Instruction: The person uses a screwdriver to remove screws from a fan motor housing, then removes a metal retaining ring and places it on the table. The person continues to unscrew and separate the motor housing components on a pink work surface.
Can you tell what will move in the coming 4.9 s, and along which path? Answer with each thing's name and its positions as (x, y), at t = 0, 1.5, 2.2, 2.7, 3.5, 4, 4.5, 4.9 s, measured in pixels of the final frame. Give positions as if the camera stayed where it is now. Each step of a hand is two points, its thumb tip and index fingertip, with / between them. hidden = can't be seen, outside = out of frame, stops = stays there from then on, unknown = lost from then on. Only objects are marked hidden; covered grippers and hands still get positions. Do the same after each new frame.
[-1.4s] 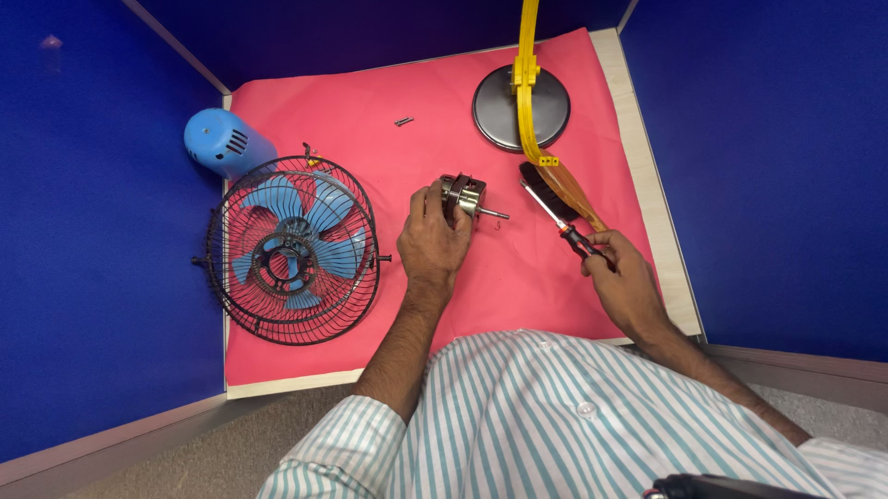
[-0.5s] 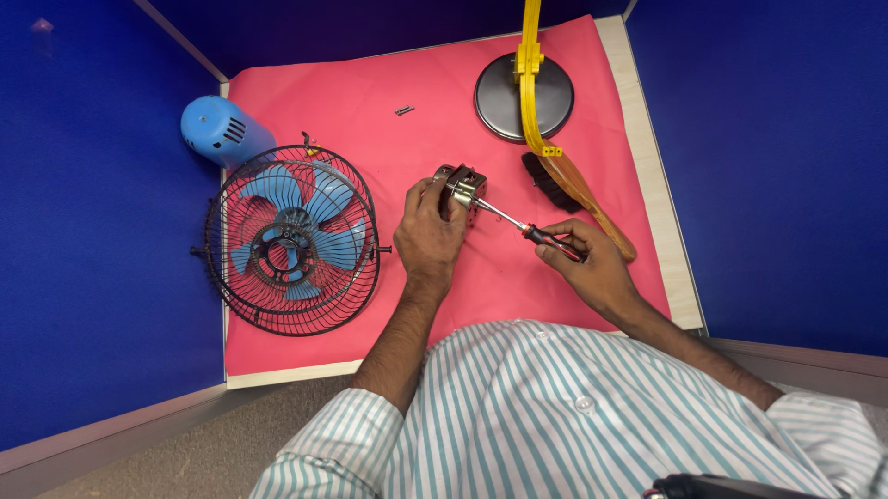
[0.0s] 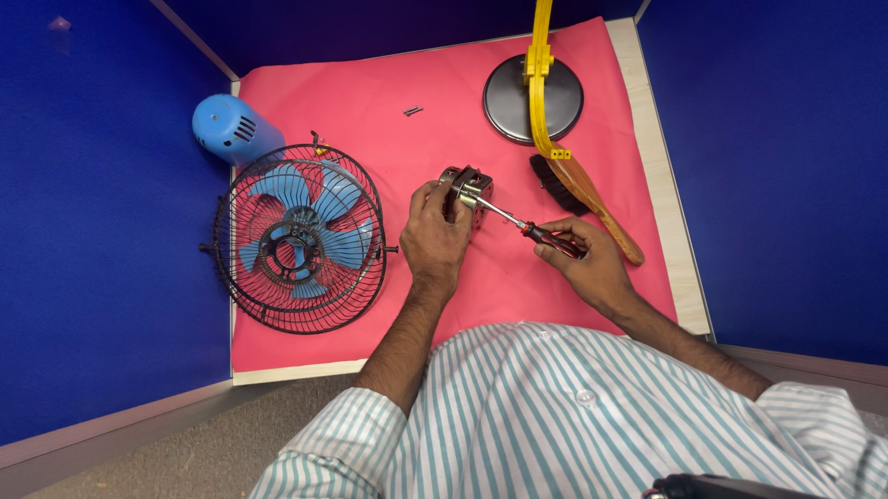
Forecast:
right hand: (538, 251)/(540, 232) (548, 231)/(539, 248) (544, 231)/(539, 242) (541, 234)/(539, 242) (543, 230)/(535, 244) (547, 236)/(541, 249) (549, 241)/(542, 250) (545, 240)/(539, 257)

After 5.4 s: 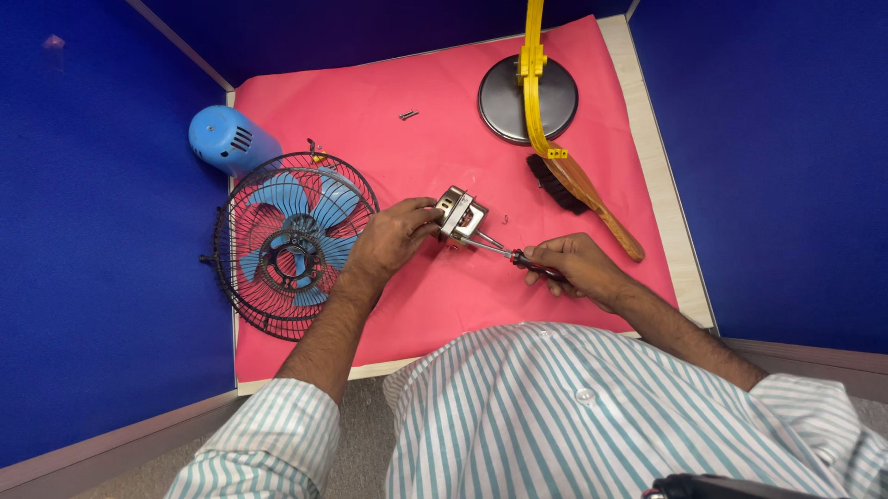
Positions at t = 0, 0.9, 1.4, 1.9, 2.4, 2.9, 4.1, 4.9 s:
right hand: (531, 251)/(529, 274) (526, 280)/(527, 263) (535, 255)/(528, 276) (527, 270)/(529, 250) (527, 251)/(528, 261) (530, 265)/(532, 264) (533, 265)/(530, 261) (525, 274)/(533, 260)

